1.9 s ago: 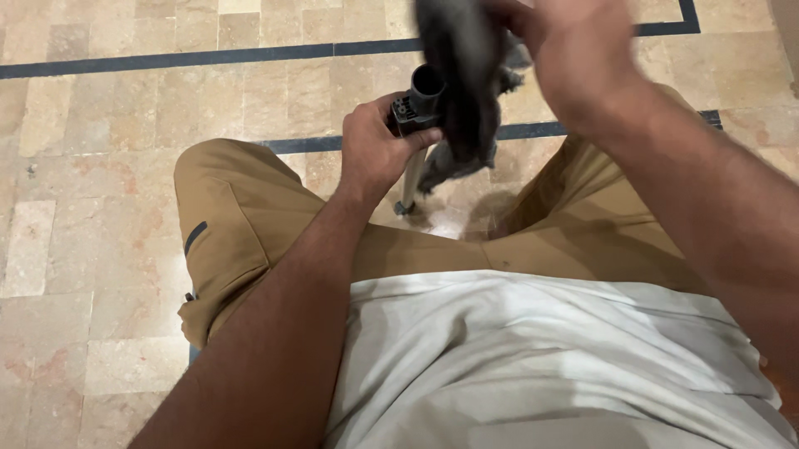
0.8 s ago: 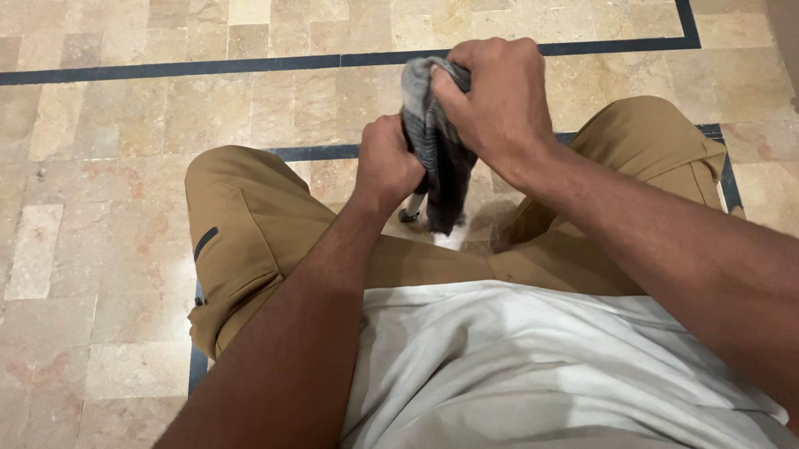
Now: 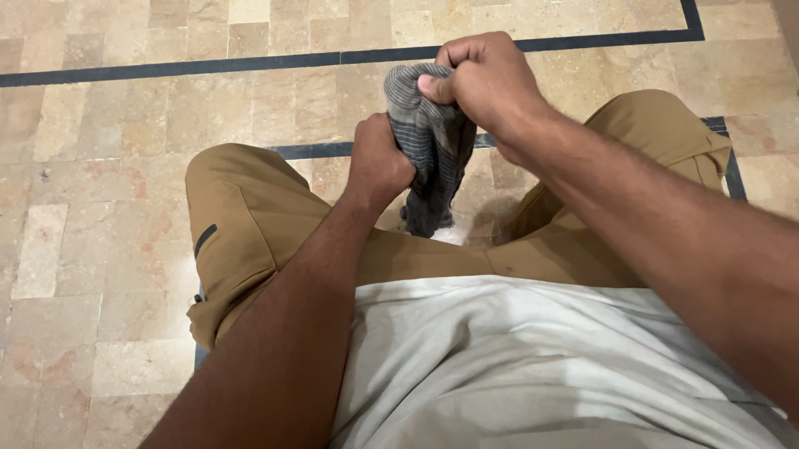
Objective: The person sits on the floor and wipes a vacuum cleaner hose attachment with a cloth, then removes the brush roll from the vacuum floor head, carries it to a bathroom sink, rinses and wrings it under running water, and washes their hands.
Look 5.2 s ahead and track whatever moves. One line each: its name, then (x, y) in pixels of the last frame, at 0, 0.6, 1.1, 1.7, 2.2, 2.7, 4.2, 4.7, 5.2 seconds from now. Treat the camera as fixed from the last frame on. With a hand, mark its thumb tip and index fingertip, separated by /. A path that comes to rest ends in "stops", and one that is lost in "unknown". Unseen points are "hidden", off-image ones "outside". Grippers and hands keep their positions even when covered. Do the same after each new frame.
silver vacuum wand with dark end connectors: (407, 210) (410, 122) (408, 122) (414, 117) (445, 116) (438, 141) (408, 122) (415, 131) (423, 121)
gray striped cloth: (431, 140) (464, 107) (453, 133) (437, 169) (453, 168) (463, 180) (457, 171) (453, 180) (442, 173)
left hand: (420, 136)/(418, 136) (430, 130)/(431, 106) (424, 129)/(415, 104) (432, 138)/(422, 107) (445, 149)/(440, 82) (469, 182)/(437, 115) (432, 134)/(393, 97) (441, 155)/(412, 109) (425, 142)/(414, 113)
right hand: (423, 85)/(439, 100) outside unknown

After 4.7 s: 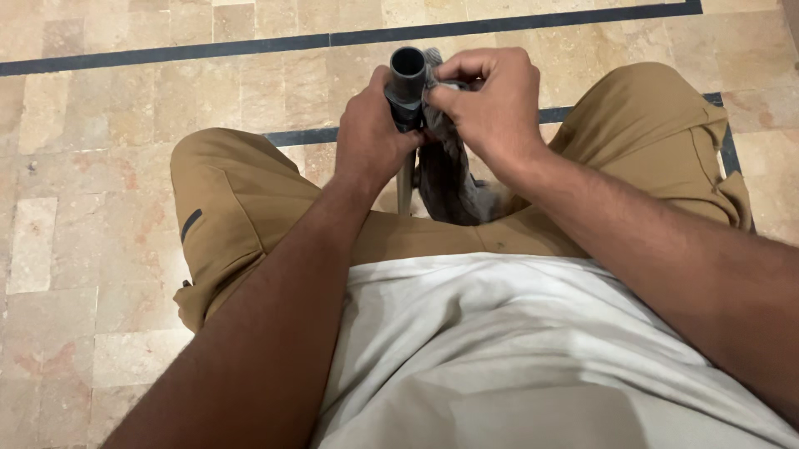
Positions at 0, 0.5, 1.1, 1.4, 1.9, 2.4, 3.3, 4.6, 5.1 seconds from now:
silver vacuum wand with dark end connectors: (406, 112) (414, 102) (421, 80) (423, 105) (426, 114) (444, 131) (440, 127) (409, 107) (411, 111)
gray striped cloth: (446, 162) (434, 154) (426, 162) (448, 147) (460, 122) (430, 92) (433, 181) (431, 156) (431, 157)
left hand: (433, 137)/(403, 90) (417, 124)/(404, 94) (415, 105)/(415, 101) (437, 127)/(413, 92) (442, 142)/(424, 80) (450, 160)/(442, 119) (442, 157)/(440, 118) (422, 131)/(412, 86) (424, 134)/(413, 94)
right hand: (435, 90)/(433, 81) (435, 102)/(442, 102) (412, 115)/(417, 115) (469, 70)/(469, 80) (463, 51)/(454, 58) (451, 63)/(438, 79) (421, 67)/(411, 86) (453, 83)/(447, 85) (453, 85)/(447, 85)

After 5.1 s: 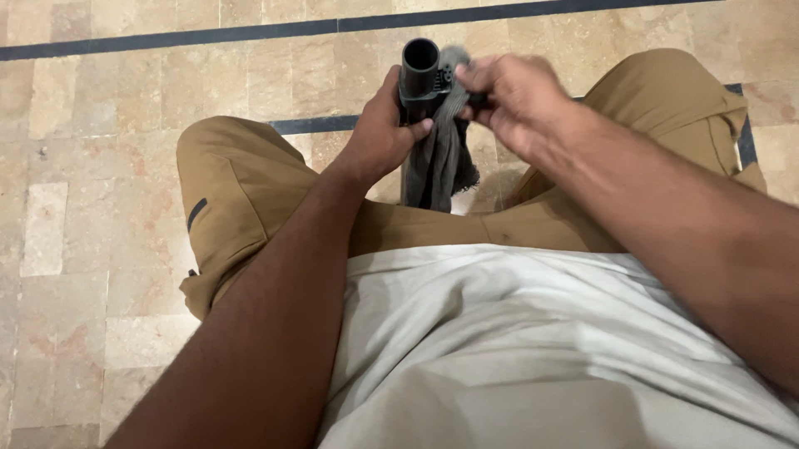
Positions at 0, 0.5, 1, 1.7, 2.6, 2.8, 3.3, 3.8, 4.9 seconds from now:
silver vacuum wand with dark end connectors: (419, 100) (415, 96) (404, 90) (417, 112) (409, 180) (409, 180) (411, 181) (407, 184) (403, 94)
gray striped cloth: (439, 147) (440, 138) (436, 142) (443, 136) (449, 145) (443, 145) (451, 140) (438, 150) (437, 124)
left hand: (432, 124)/(423, 83) (428, 123)/(421, 75) (419, 112)/(409, 79) (421, 125)/(427, 98) (446, 114)/(434, 64) (429, 114)/(423, 80) (436, 124)/(432, 88) (424, 122)/(427, 100) (417, 114)/(418, 69)
right hand: (464, 74)/(457, 74) (457, 54)/(456, 54) (440, 83)/(440, 82) (404, 83)/(381, 61) (405, 48)/(436, 46) (371, 65)/(399, 54) (400, 61)/(425, 62) (386, 97)/(397, 78) (456, 64)/(445, 56)

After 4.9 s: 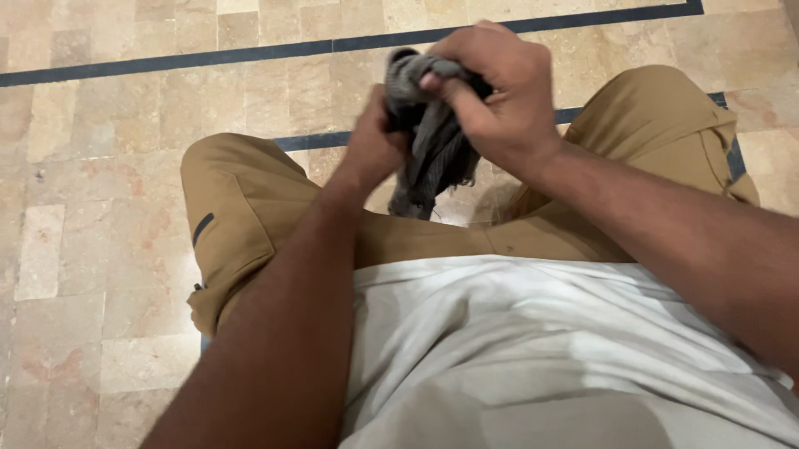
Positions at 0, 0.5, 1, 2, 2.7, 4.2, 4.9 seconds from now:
silver vacuum wand with dark end connectors: (398, 110) (414, 118) (416, 125) (407, 126) (398, 110) (418, 97) (420, 98)
gray striped cloth: (433, 137) (460, 148) (454, 160) (444, 153) (441, 144) (440, 152) (448, 156)
left hand: (412, 128)/(412, 86) (428, 139)/(422, 101) (425, 151)/(423, 111) (422, 153)/(419, 107) (423, 133)/(402, 87) (433, 103)/(415, 80) (435, 103)/(416, 80)
right hand: (449, 80)/(439, 72) (452, 69)/(447, 77) (449, 100)/(431, 101) (437, 109)/(416, 98) (440, 82)/(434, 79) (452, 81)/(446, 97) (455, 92)/(449, 100)

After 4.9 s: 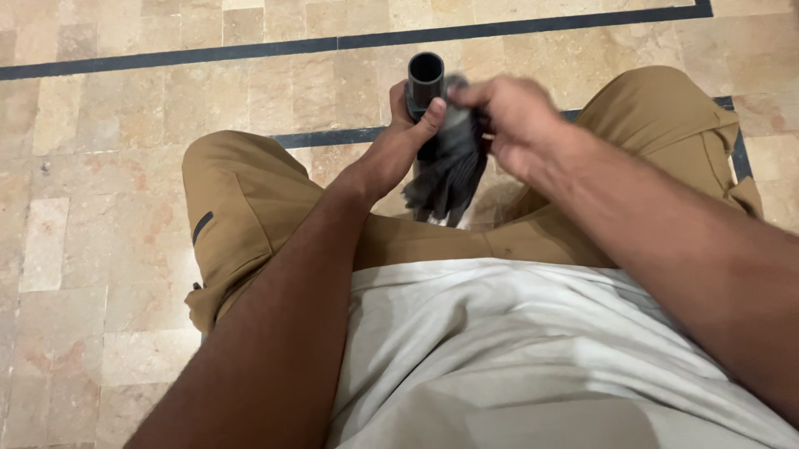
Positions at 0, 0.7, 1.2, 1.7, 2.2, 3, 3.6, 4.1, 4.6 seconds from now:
silver vacuum wand with dark end connectors: (424, 97) (423, 98) (422, 97) (425, 103) (413, 109) (387, 93) outside outside outside
gray striped cloth: (451, 156) (447, 161) (450, 158) (453, 152) (455, 168) (404, 139) (407, 15) outside outside
left hand: (439, 103)/(421, 80) (438, 102)/(419, 81) (439, 101)/(418, 79) (446, 110)/(428, 89) (437, 120)/(416, 99) (366, 38)/(369, 46) outside outside unknown
right hand: (459, 92)/(453, 100) (456, 93)/(452, 103) (454, 91)/(449, 105) (449, 80)/(442, 91) (451, 117)/(449, 122) (405, 99)/(395, 76) (426, 35)/outside outside outside

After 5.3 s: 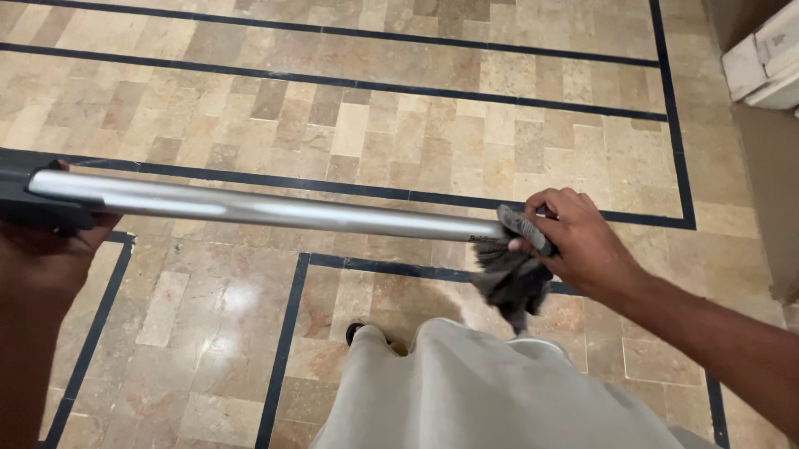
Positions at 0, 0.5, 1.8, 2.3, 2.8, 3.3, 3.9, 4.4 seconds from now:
silver vacuum wand with dark end connectors: (275, 211) (177, 220) (116, 306) (51, 389) outside outside outside outside
gray striped cloth: (514, 268) (479, 259) (197, 289) (180, 343) outside outside outside outside
left hand: outside/(50, 172) outside outside outside outside outside outside outside
right hand: (518, 250)/(524, 231) (472, 183)/(471, 206) (103, 303)/(122, 299) (67, 401)/(90, 387) outside outside outside outside

